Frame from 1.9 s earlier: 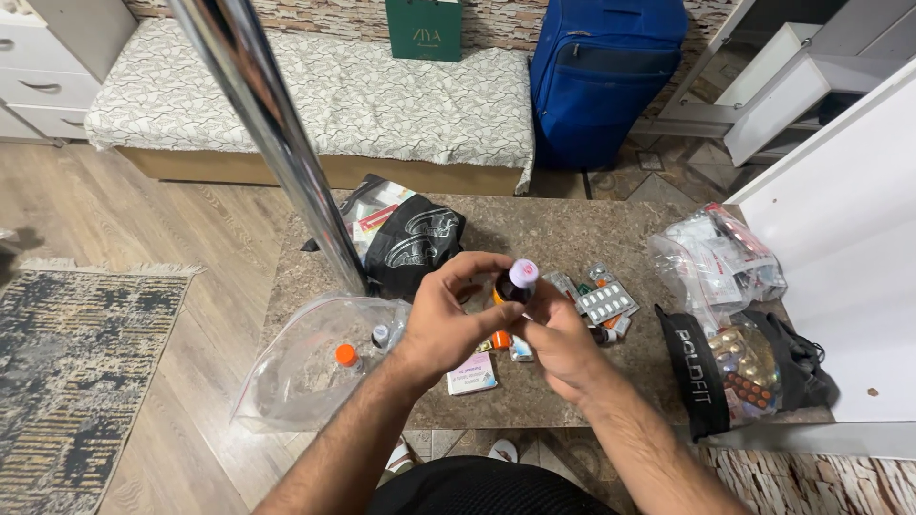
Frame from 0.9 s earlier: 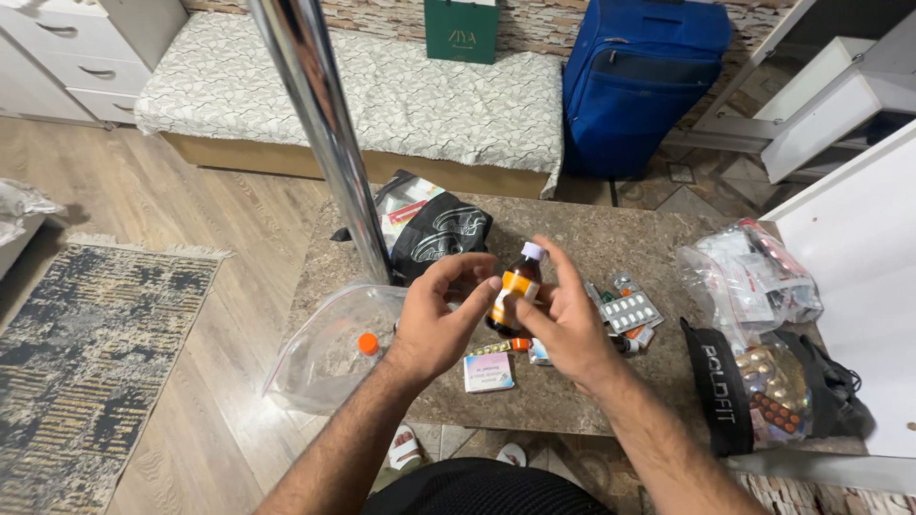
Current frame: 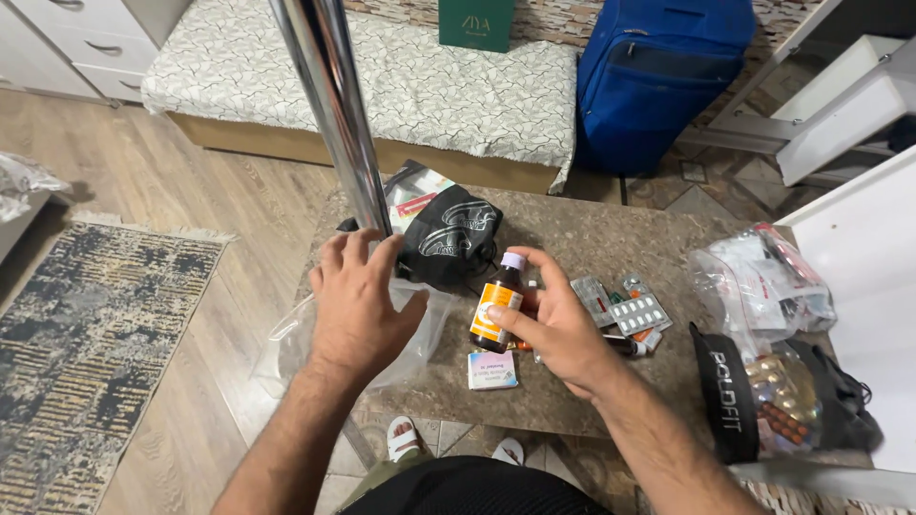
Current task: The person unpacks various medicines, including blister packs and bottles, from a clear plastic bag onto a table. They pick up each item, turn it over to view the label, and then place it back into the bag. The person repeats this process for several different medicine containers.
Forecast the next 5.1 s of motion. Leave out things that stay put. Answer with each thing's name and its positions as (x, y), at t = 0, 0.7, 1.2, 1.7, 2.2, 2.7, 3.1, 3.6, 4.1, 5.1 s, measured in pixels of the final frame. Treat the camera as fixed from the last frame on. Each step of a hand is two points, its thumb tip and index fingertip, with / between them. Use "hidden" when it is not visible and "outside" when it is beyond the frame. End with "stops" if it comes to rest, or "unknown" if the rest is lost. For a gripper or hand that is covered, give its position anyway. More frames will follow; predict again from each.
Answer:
brown medicine bottle with orange label and lilac cap: (497, 305) (419, 290) (490, 253) (499, 244) (393, 345) hidden hidden hidden (375, 373) (375, 373)
clear zip bag for bottles: (358, 348) (374, 357) (373, 346) (373, 349) (364, 353) (364, 339) (362, 342) (370, 352) (381, 347) (400, 386)
left hand: (418, 296)/(400, 236) (373, 260)/(363, 266) (372, 262)/(360, 270) (371, 261)/(362, 271) (377, 259)/(367, 266) (376, 261)/(366, 271) (379, 267)/(367, 277) (377, 269)/(365, 277) (377, 276)/(360, 272) (415, 312)/(400, 264)
right hand: (495, 313)/(510, 252) (424, 293)/(439, 248) (500, 240)/(505, 212) (511, 233)/(520, 207) (389, 369)/(395, 333) (373, 362)/(362, 351) (394, 349)/(389, 344) (387, 357)/(372, 349) (493, 290)/(489, 285) (525, 338)/(517, 326)

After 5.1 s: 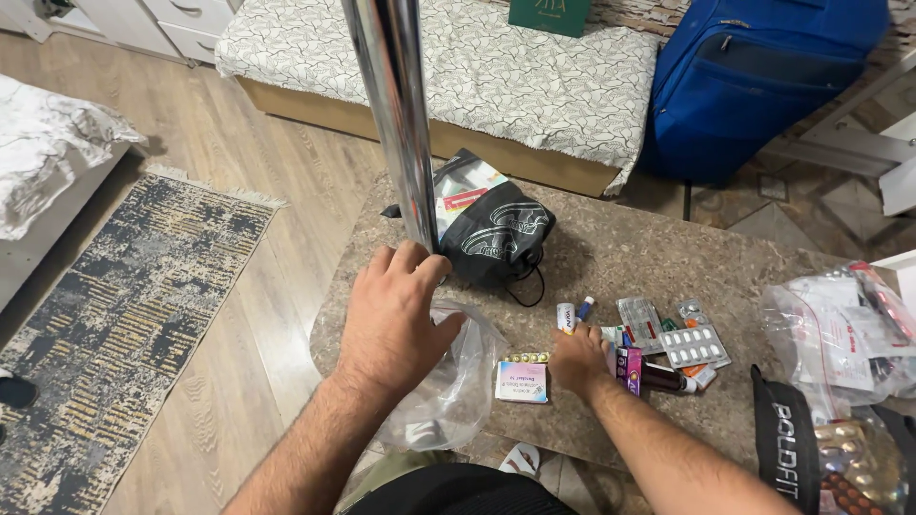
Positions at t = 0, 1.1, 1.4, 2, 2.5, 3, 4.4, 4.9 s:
white spray can with orange cap: (567, 325) (598, 324) (631, 328) (661, 306) (657, 321) (664, 310) (667, 291) (657, 296)
left hand: (455, 323)/(446, 271) (528, 347)/(524, 288) (609, 358)/(589, 296) (664, 358)/(634, 330) (658, 319)/(643, 282) (676, 294)/(670, 251) (692, 299)/(676, 256) (676, 288)/(659, 246)
right hand: (562, 353)/(555, 338) (605, 338)/(610, 322) (656, 334)/(662, 304) (679, 329)/(657, 295) (671, 351)/(659, 298) (669, 347)/(659, 304) (686, 340)/(664, 297) (682, 340)/(649, 304)

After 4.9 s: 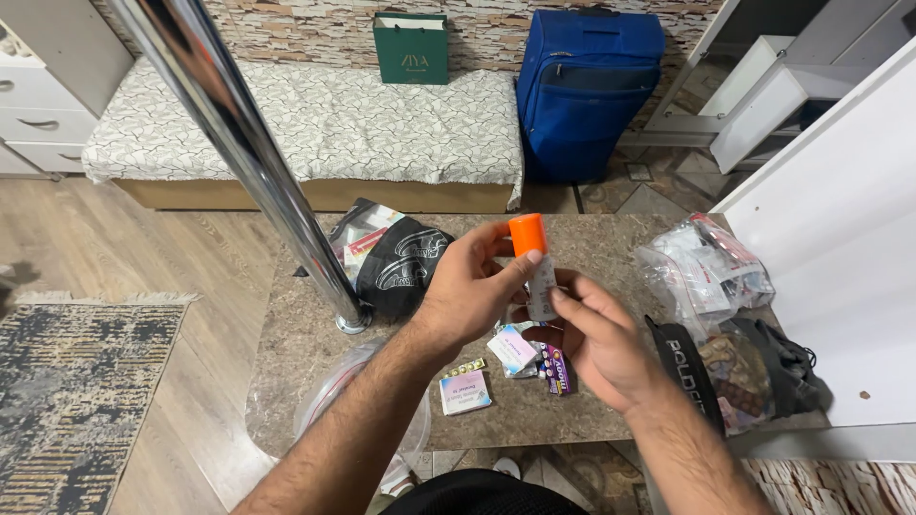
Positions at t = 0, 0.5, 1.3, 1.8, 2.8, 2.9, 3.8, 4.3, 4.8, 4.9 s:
white spray can with orange cap: (534, 266) (532, 271) (542, 281) (559, 291) (553, 293) (552, 289) (536, 281) (539, 285) (540, 292) (537, 296)
left hand: (536, 253)/(523, 227) (539, 263)/(532, 243) (531, 268)/(515, 226) (542, 284)/(541, 270) (543, 298)/(523, 259) (544, 293)/(528, 261) (538, 278)/(518, 250) (535, 280)/(523, 243) (528, 289)/(527, 244) (533, 299)/(528, 248)
right hand: (558, 295)/(533, 275) (553, 298)/(527, 281) (573, 291)/(542, 274) (588, 285)/(549, 267) (570, 299)/(549, 266) (564, 303)/(546, 271) (539, 331)/(542, 284) (544, 334)/(541, 282) (547, 331)/(551, 285) (540, 330)/(543, 290)

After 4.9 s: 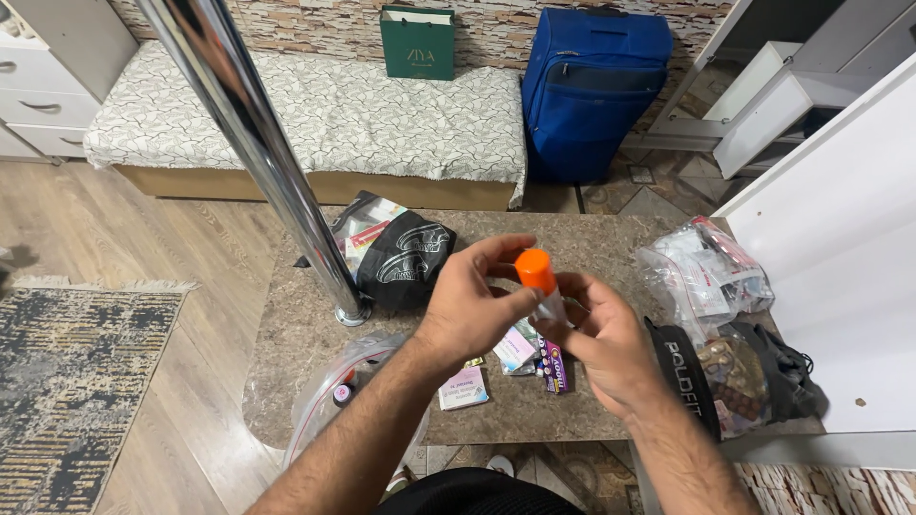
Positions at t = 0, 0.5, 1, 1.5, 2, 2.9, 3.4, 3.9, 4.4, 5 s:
white spray can with orange cap: (542, 292) (551, 302) (535, 287) (539, 303) (530, 302) (516, 310) (510, 312) (516, 309) stops
left hand: (540, 294)/(536, 243) (554, 316)/(549, 272) (543, 285)/(527, 255) (552, 324)/(531, 295) (548, 316)/(521, 297) (546, 321)/(520, 304) (540, 325)/(507, 313) (540, 323)/(513, 312) (542, 332)/(517, 316) (543, 337)/(513, 317)
right hand: (545, 326)/(548, 286) (543, 323)/(548, 285) (544, 325)/(533, 295) (541, 289)/(541, 291) (533, 288)/(530, 286) (531, 304)/(527, 294) (522, 317)/(521, 299) (515, 311)/(522, 307) (517, 323)/(530, 315) (522, 320)/(531, 306)

